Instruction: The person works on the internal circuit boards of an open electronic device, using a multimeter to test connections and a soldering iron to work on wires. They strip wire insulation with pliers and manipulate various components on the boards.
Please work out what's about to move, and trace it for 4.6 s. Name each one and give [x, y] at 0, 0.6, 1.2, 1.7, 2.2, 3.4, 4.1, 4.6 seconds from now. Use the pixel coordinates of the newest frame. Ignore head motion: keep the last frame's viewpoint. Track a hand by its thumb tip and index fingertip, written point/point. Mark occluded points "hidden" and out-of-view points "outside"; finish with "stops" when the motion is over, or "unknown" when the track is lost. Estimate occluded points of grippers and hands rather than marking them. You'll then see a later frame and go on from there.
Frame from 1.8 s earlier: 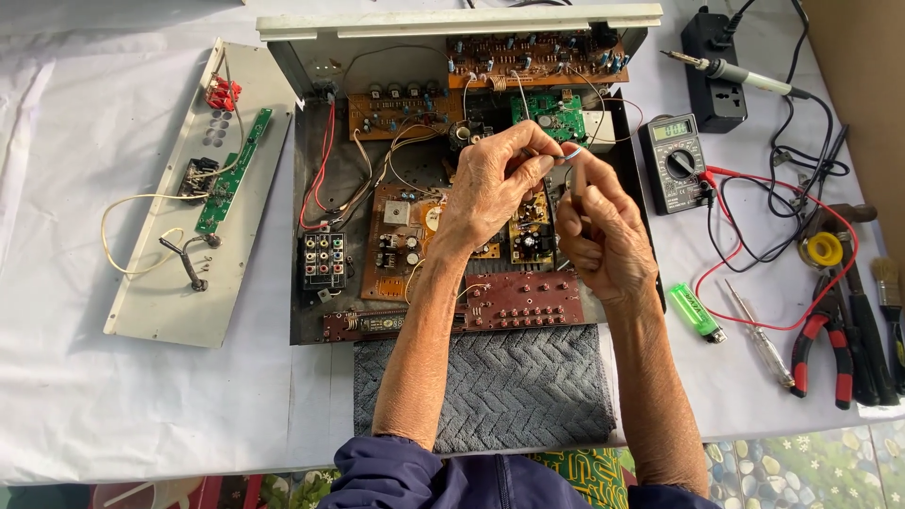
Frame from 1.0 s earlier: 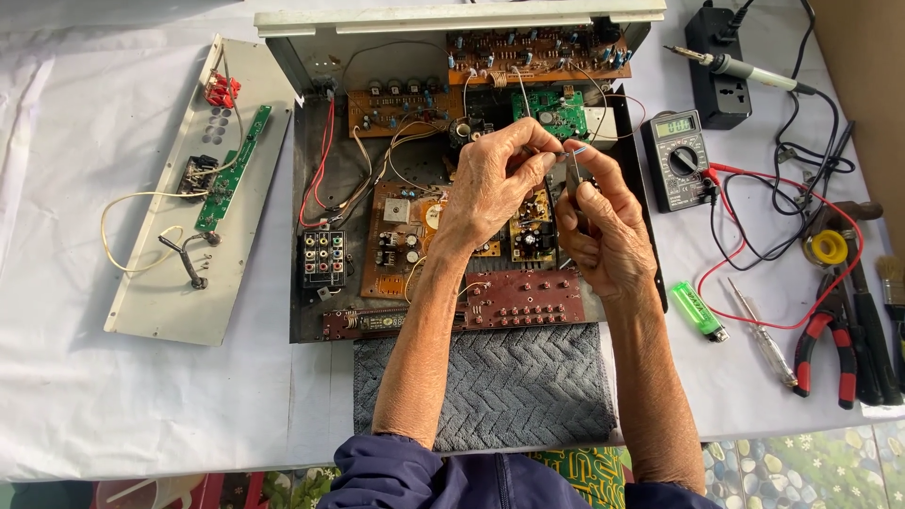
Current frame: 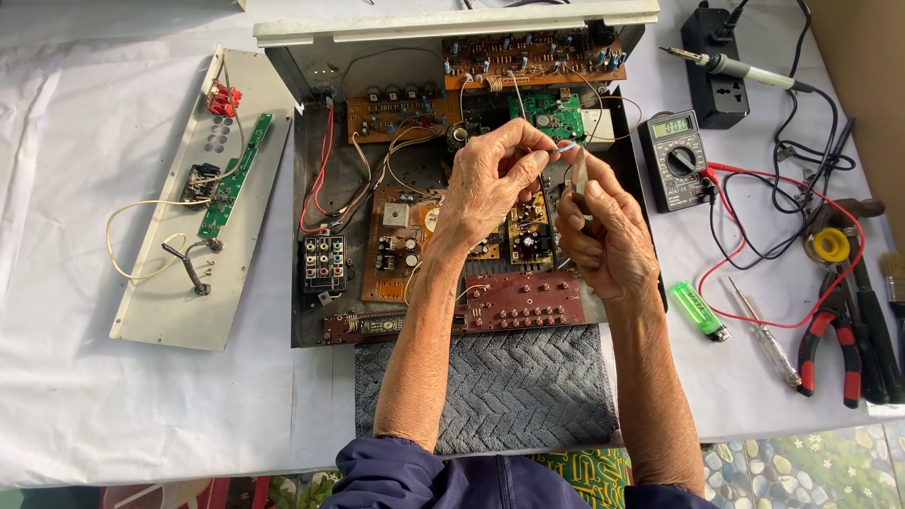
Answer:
thin silver utility blade: [580, 173] [570, 173] [554, 164] [612, 183] [733, 482] [670, 292] [683, 320] [683, 320]
thin dark insulated cable: [561, 150] [561, 156] [549, 150] [555, 158] [551, 157] [552, 156] [534, 163] [505, 155]
left hand: [549, 154]/[555, 150] [547, 155]/[553, 156] [537, 156]/[536, 164] [544, 157]/[549, 164] [537, 145]/[541, 153] [544, 161]/[546, 160] [532, 143]/[537, 149] [499, 125]/[503, 132]
right hand: [589, 186]/[568, 146] [578, 185]/[568, 146] [562, 167]/[556, 143] [618, 193]/[611, 168] [737, 493]/[711, 477] [680, 312]/[676, 283] [532, 154]/[530, 135] [500, 129]/[504, 112]

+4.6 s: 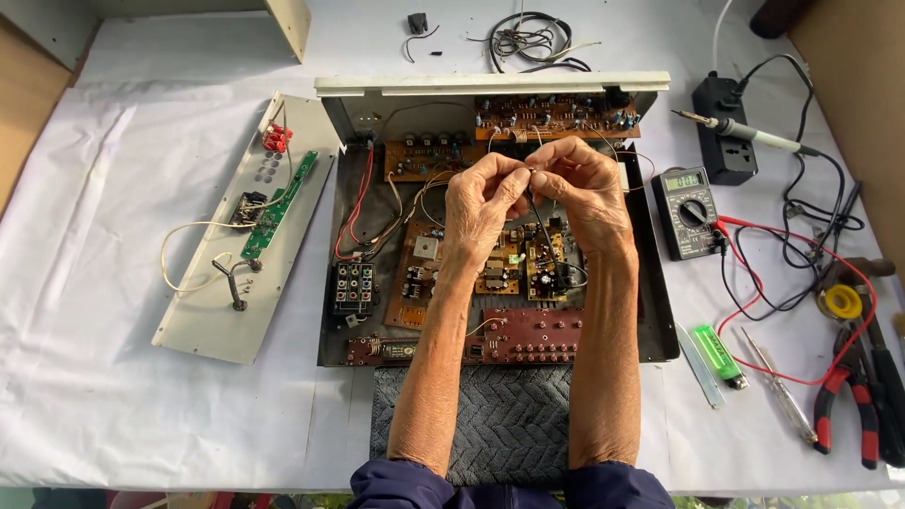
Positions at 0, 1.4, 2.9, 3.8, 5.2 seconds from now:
thin dark insulated cable: [532, 198] [532, 190] [531, 202] [524, 168] [537, 175]
left hand: [528, 171]/[531, 178] [527, 172]/[527, 172] [515, 167]/[522, 163] [504, 160]/[502, 145] [532, 169]/[535, 158]
right hand: [528, 175]/[532, 160] [560, 143]/[554, 147] [512, 189]/[520, 175] [529, 169]/[531, 171] [526, 169]/[528, 168]

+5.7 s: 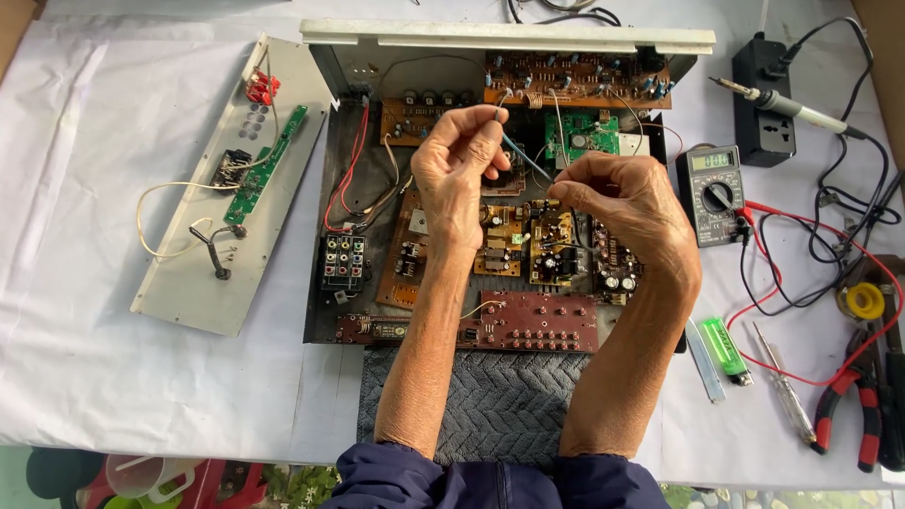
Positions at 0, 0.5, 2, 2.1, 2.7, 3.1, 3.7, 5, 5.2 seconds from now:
thin silver utility blade: [704, 361] [704, 361] [704, 361] [704, 361] [704, 361] [704, 361] [704, 361] [704, 361] [698, 338]
thin dark insulated cable: [530, 161] [538, 158] [553, 190] [553, 190] [575, 185] [543, 141] [546, 185] [555, 195] [561, 198]
left hand: [497, 122]/[499, 114] [514, 130]/[518, 122] [542, 143]/[546, 128] [538, 139]/[545, 128] [535, 145]/[542, 148] [531, 141]/[532, 141] [544, 142]/[543, 122] [570, 150]/[569, 145] [574, 154]/[573, 147]
right hand: [552, 186]/[558, 197] [555, 181]/[554, 166] [541, 144]/[548, 152] [545, 141]/[551, 148] [567, 123]/[569, 130] [548, 140]/[548, 147] [543, 144]/[547, 140] [742, 315]/[732, 322] [708, 368]/[709, 357]

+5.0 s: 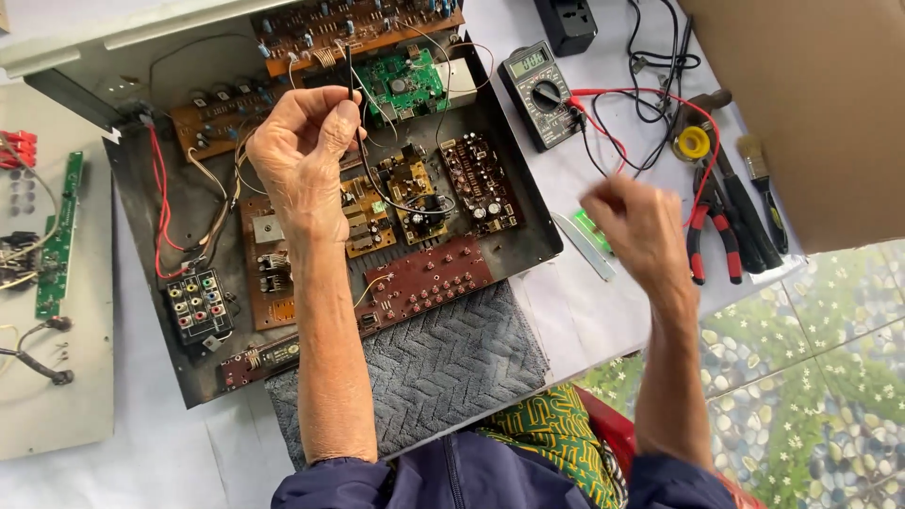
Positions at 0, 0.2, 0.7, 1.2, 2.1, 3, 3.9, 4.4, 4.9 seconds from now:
thin silver utility blade: [583, 246] [573, 234] [598, 233] [470, 158] [431, 147] [441, 148] [455, 152] stops
thin dark insulated cable: [363, 156] [372, 156] [385, 133] [421, 120] [429, 127] [445, 132] [462, 142] [454, 140] [457, 133]
left hand: [353, 103]/[353, 98] [360, 105]/[358, 98] [377, 125]/[381, 107] [418, 132]/[412, 127] [421, 141]/[416, 138] [429, 145]/[427, 152] [443, 160]/[438, 168] [436, 145]/[439, 151] [436, 145]/[440, 153]
right hand: [589, 201]/[586, 210] [591, 256]/[589, 247] [605, 246]/[611, 242] [476, 190]/[472, 142] [433, 169]/[433, 126] [442, 170]/[448, 131] [456, 165]/[467, 145] [448, 163]/[455, 136] [450, 164]/[459, 136]

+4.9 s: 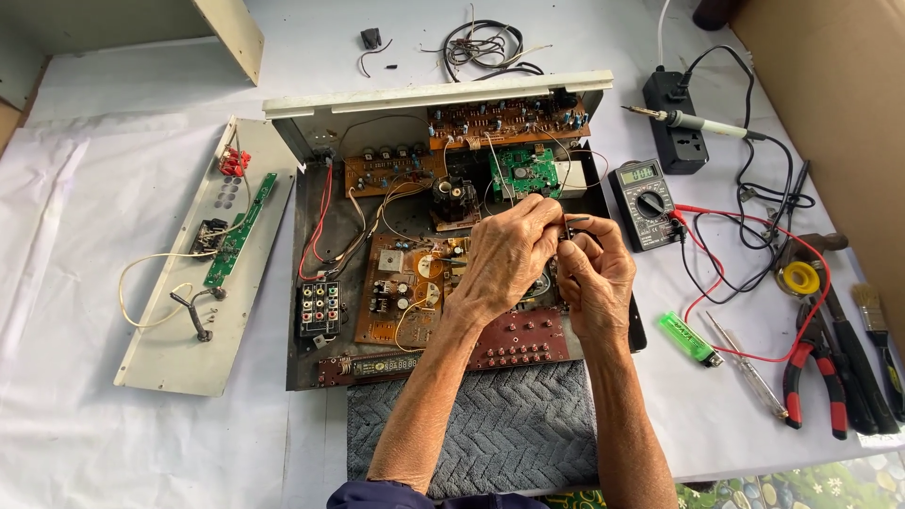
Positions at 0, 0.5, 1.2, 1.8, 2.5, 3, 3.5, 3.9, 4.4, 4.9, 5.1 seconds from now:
thin silver utility blade: [567, 229] [576, 230] [573, 227] [577, 223] [581, 223] [572, 231] [568, 233] [576, 230] [586, 222] [571, 227] [574, 227]
thin dark insulated cable: [574, 218] [583, 223] [581, 222] [585, 222] [589, 226] [582, 226] [577, 223] [584, 223] [593, 225] [580, 220] [581, 220]
left hand: [555, 223]/[557, 230] [562, 234]/[564, 241] [560, 230]/[559, 235] [564, 228]/[565, 231] [567, 235]/[568, 239] [567, 227]/[563, 233] [565, 225]/[562, 229] [565, 226]/[565, 231] [573, 231]/[574, 237] [560, 229]/[560, 231] [560, 228]/[558, 234]
right hand: [562, 241]/[573, 221] [575, 240]/[584, 227] [571, 239]/[581, 223] [575, 236]/[582, 223] [580, 238]/[587, 225] [570, 239]/[582, 223] [564, 241]/[576, 216] [573, 240]/[581, 217] [586, 238]/[589, 224] [570, 239]/[576, 218] [571, 238]/[577, 217]

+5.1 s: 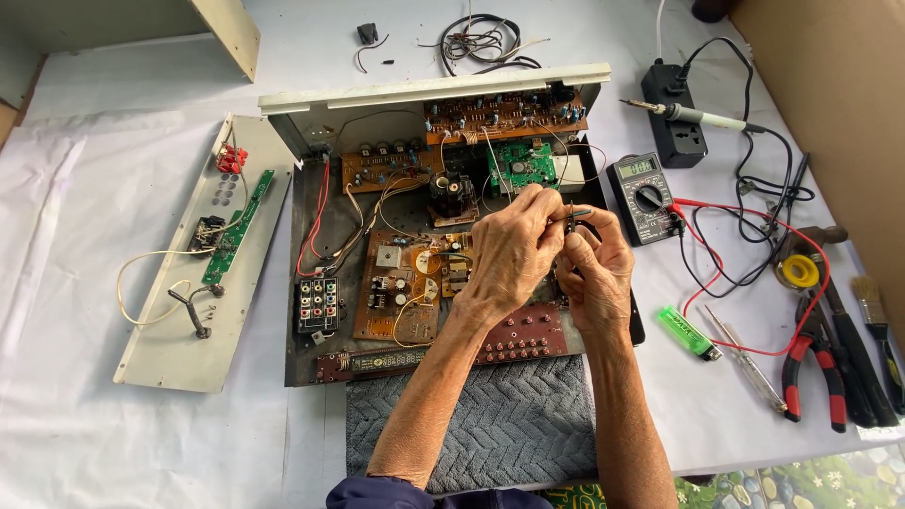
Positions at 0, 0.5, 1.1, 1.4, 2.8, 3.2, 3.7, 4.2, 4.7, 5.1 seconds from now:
thin silver utility blade: [571, 221] [582, 218] [572, 218] [569, 224] [570, 228] [573, 230] [665, 210] [603, 222] [578, 232] [578, 232]
thin dark insulated cable: [578, 213] [589, 216] [581, 218] [577, 219] [578, 218] [580, 220] [556, 222] [557, 227] [567, 230] [568, 232]
right hand: [569, 232]/[575, 210] [580, 233]/[584, 216] [575, 230]/[583, 217] [566, 232]/[578, 213] [566, 234]/[577, 215] [568, 236]/[580, 219] [659, 213]/[670, 199] [603, 221]/[601, 205] [583, 242]/[579, 218] [585, 242]/[576, 218]

